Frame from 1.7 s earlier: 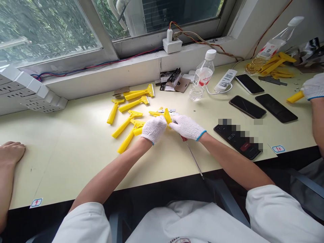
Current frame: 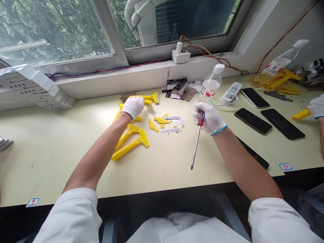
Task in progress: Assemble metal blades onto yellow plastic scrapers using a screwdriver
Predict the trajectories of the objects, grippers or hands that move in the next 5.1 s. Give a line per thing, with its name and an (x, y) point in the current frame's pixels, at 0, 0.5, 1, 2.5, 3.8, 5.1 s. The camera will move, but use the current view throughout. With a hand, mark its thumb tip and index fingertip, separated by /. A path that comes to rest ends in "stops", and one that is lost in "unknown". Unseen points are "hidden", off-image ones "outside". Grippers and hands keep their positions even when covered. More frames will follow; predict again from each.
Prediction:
red-handled screwdriver: (197, 137) (188, 123) (183, 130) (167, 135) (165, 134) (173, 119)
yellow scraper with metal blade: (144, 102) (153, 157) (155, 158) (156, 160) (156, 159) (164, 145)
left hand: (141, 105)/(141, 103) (160, 143)/(160, 140) (163, 146)/(164, 142) (164, 150)/(164, 148) (164, 149)/(163, 147) (172, 136)/(171, 133)
right hand: (192, 105)/(199, 109) (210, 99)/(218, 105) (204, 108)/(212, 114) (182, 119)/(182, 120) (178, 114)/(175, 115) (183, 102)/(185, 94)

